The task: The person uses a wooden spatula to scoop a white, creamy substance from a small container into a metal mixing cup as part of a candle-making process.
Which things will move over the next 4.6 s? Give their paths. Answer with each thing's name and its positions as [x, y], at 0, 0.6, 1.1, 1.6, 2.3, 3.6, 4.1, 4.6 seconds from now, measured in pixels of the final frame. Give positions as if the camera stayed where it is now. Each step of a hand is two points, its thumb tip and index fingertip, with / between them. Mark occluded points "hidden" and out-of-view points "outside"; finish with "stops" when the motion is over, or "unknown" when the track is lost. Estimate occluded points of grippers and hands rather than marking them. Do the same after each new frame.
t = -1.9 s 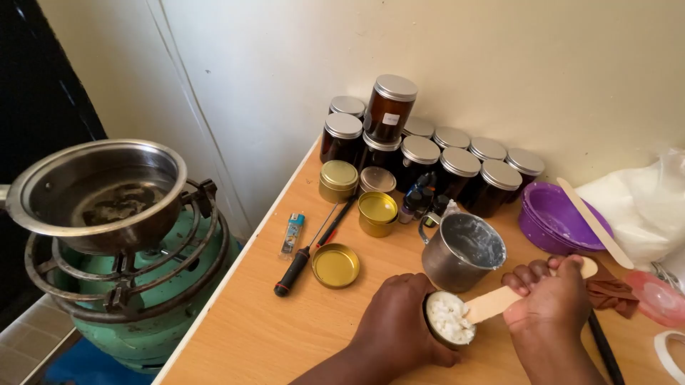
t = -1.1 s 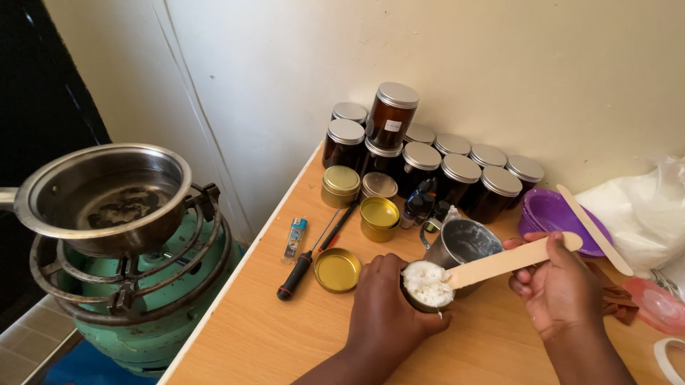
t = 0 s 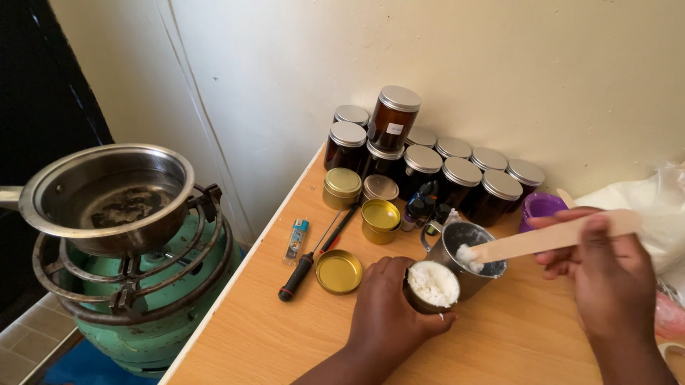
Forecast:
small gold tin of white wax: [431, 288] [461, 206] [478, 210] [481, 207] [478, 213] [484, 214] [488, 214] [490, 212]
wooden spatula: [552, 237] [590, 227] [600, 229] [593, 228] [598, 235] [597, 229] [611, 245] [613, 238]
left hand: [452, 319]/[416, 276] [448, 226]/[465, 178] [468, 206]/[498, 184] [459, 206]/[498, 181] [453, 214]/[493, 189] [466, 217]/[502, 190] [492, 217]/[504, 193] [470, 212]/[507, 189]
right hand: [596, 214]/[560, 220] outside/[647, 226] outside/[660, 239] [668, 239]/[650, 237] [665, 239]/[642, 236] [658, 221]/[600, 232] [678, 231]/[648, 235] [665, 222]/[648, 230]

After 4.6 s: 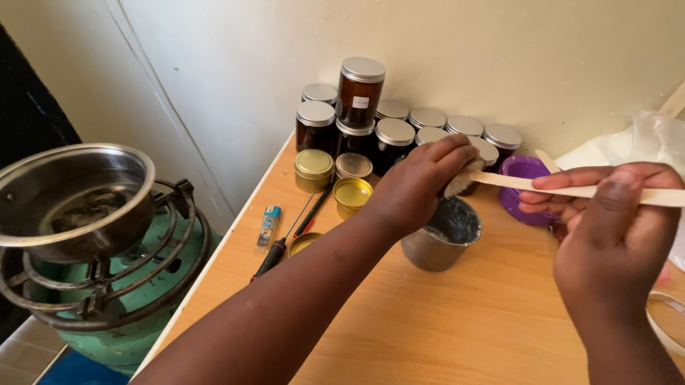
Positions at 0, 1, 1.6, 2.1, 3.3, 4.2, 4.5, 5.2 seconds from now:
small gold tin of white wax: [461, 179] [433, 142] [429, 333] [428, 328] [422, 327] stops
wooden spatula: [578, 190] [544, 200] [556, 195] [532, 250] [511, 263] [505, 263] [520, 258] [521, 259]
left hand: [442, 181]/[476, 153] [407, 169]/[432, 120] [434, 360]/[426, 312] [425, 361]/[430, 282] [422, 355]/[426, 329] [422, 354]/[414, 333] [424, 353]/[449, 318] [419, 353]/[411, 334]
right hand: [627, 166]/[613, 177] [591, 173]/[580, 183] [641, 174]/[588, 174] [611, 208]/[569, 207] [585, 205]/[549, 220] [588, 214]/[537, 231] [618, 204]/[564, 219] [609, 211]/[568, 231]

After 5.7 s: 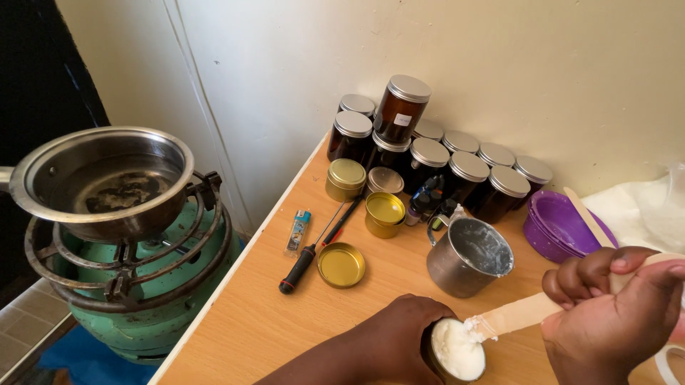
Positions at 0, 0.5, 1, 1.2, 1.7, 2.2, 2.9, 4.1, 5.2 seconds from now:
wooden spatula: [573, 298] [565, 296] [532, 304] [562, 299] [573, 291] [571, 295] [545, 298] [584, 295] [573, 300]
left hand: [440, 383]/[454, 349] outside/[456, 336] outside/[454, 341] outside/[455, 304] outside/[459, 329] outside/[463, 335] outside/[457, 345] outside/[458, 309] outside/[465, 344]
right hand: outside/[621, 274] [683, 263]/[613, 270] [622, 259]/[570, 274] [666, 252]/[602, 265] [681, 252]/[606, 257] outside/[611, 270] [640, 253]/[584, 270] outside/[626, 272] outside/[608, 280]

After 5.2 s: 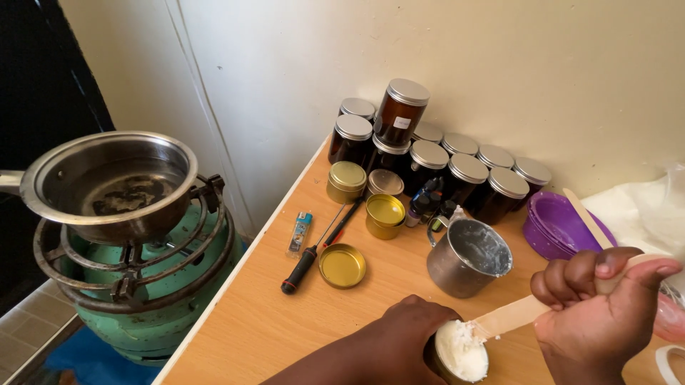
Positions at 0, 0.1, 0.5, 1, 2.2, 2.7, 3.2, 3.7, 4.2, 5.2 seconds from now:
small gold tin of white wax: [458, 352] [457, 353] [457, 353] [458, 352] [490, 207] [474, 210] [484, 212] [483, 209] [484, 211] [493, 188]
wooden spatula: [567, 297] [562, 298] [528, 297] [529, 300] [621, 249] [584, 258] [582, 271] [610, 269] [580, 271] [602, 261]
left hand: outside/[463, 343] outside/[463, 343] outside/[458, 347] outside/[461, 344] [458, 215]/[505, 181] [464, 214]/[497, 187] [449, 219]/[503, 190] [462, 221]/[495, 186] [473, 226]/[496, 184] [497, 218]/[493, 155]
right hand: [676, 267]/[602, 278] [669, 263]/[596, 277] [599, 248]/[558, 268] [591, 246]/[560, 264] [654, 232]/[591, 236] [581, 253]/[565, 255] [569, 258]/[565, 264] [591, 251]/[593, 263] [554, 259]/[558, 262] [583, 240]/[575, 254]

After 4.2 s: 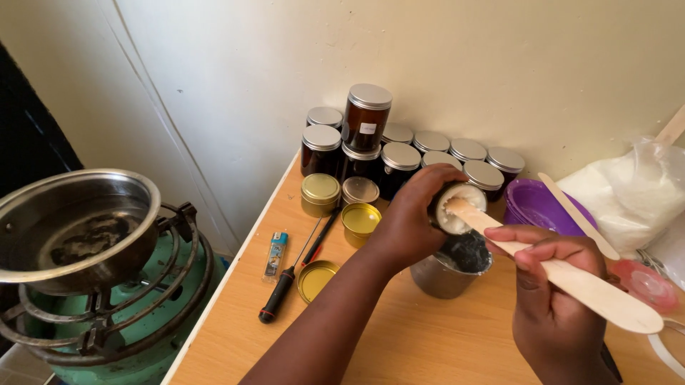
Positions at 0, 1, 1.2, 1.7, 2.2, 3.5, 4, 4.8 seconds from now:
small gold tin of white wax: [458, 209] [461, 186] [484, 201] [442, 300] [441, 299] [407, 271] [404, 267] [391, 262]
wooden spatula: [551, 265] [576, 250] [535, 245] [531, 253] stops
left hand: [450, 225]/[465, 180] [470, 215]/[457, 152] [498, 237]/[484, 164] [457, 331]/[435, 255] [442, 319]/[436, 256] [424, 301]/[393, 239] [437, 305]/[391, 241] [418, 291]/[373, 240]
right hand: [527, 253]/[532, 256] [557, 228]/[551, 243] [511, 231]/[519, 238] [600, 247]/[589, 231] [466, 370]/[446, 292] [525, 302]/[488, 280] [525, 303]/[488, 286] [531, 301]/[494, 289]

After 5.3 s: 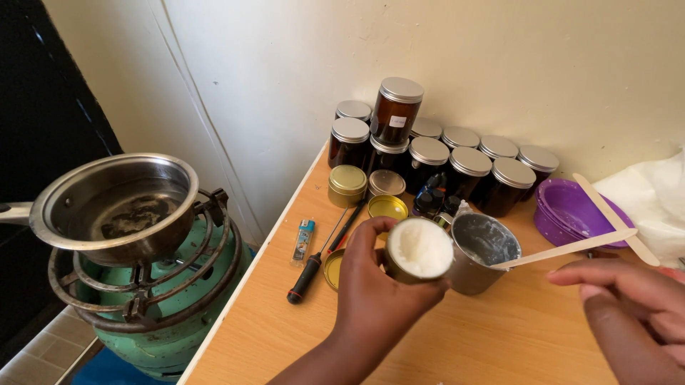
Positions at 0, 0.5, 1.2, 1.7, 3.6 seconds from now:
small gold tin of white wax: [418, 251] [409, 263] [423, 309] [418, 312] [384, 316]
wooden spatula: [564, 250] [564, 250] [549, 246] [537, 236] [537, 236]
left hand: [445, 281]/[397, 227] [432, 295]/[396, 247] [429, 346]/[413, 295] [419, 346]/[410, 291] [393, 341]/[384, 274]
right hand: [590, 287]/[549, 281] [660, 206]/[658, 219] [551, 233]/[549, 225] [633, 211]/[623, 213] outside

